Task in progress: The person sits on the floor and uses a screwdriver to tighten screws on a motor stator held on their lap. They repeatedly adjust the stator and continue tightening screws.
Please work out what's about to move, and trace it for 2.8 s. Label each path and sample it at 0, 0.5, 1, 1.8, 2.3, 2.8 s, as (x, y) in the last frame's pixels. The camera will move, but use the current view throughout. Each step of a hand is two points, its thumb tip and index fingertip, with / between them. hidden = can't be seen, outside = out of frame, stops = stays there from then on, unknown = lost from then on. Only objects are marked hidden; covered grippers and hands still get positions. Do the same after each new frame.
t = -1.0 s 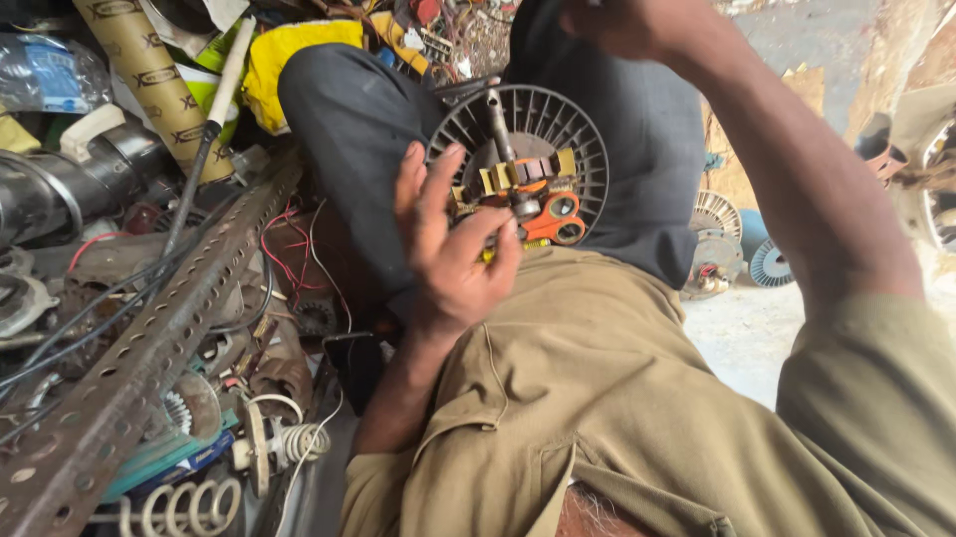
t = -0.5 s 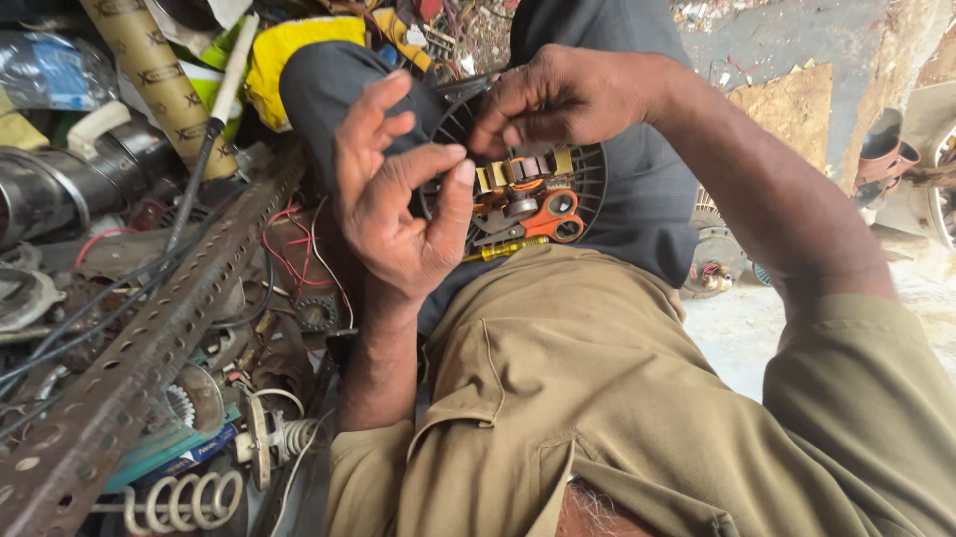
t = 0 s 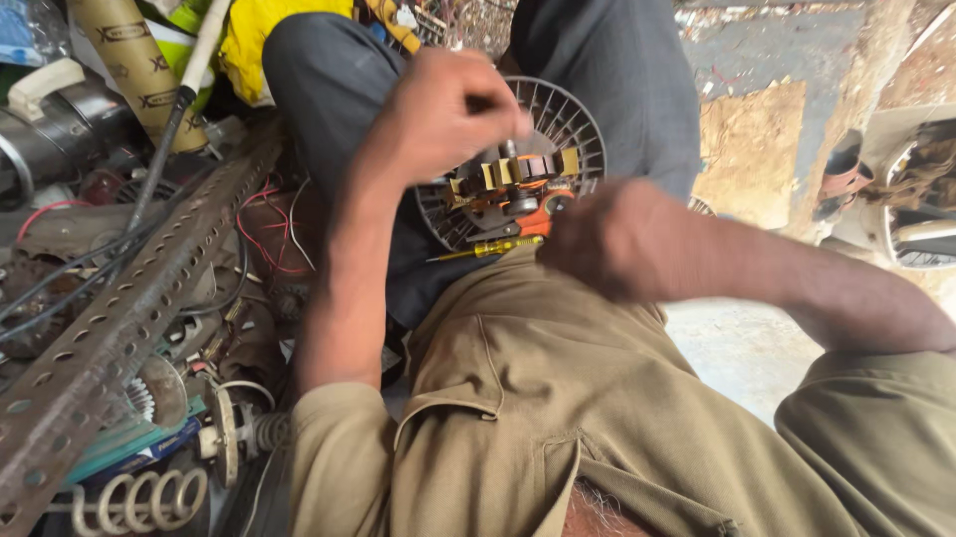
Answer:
motor stator with metal shaft: (515, 173) (505, 175) (525, 174) (532, 182) (513, 177) (497, 183)
left hand: (540, 122)/(527, 116) (570, 110)/(547, 98) (545, 131)/(526, 122) (560, 131)/(551, 120) (556, 126)/(541, 109) (540, 122)/(509, 116)
right hand: (569, 245)/(550, 235) (578, 128)/(568, 118) (574, 93)/(575, 78) (591, 239)/(580, 229) (601, 154)/(594, 142) (546, 97)/(541, 86)

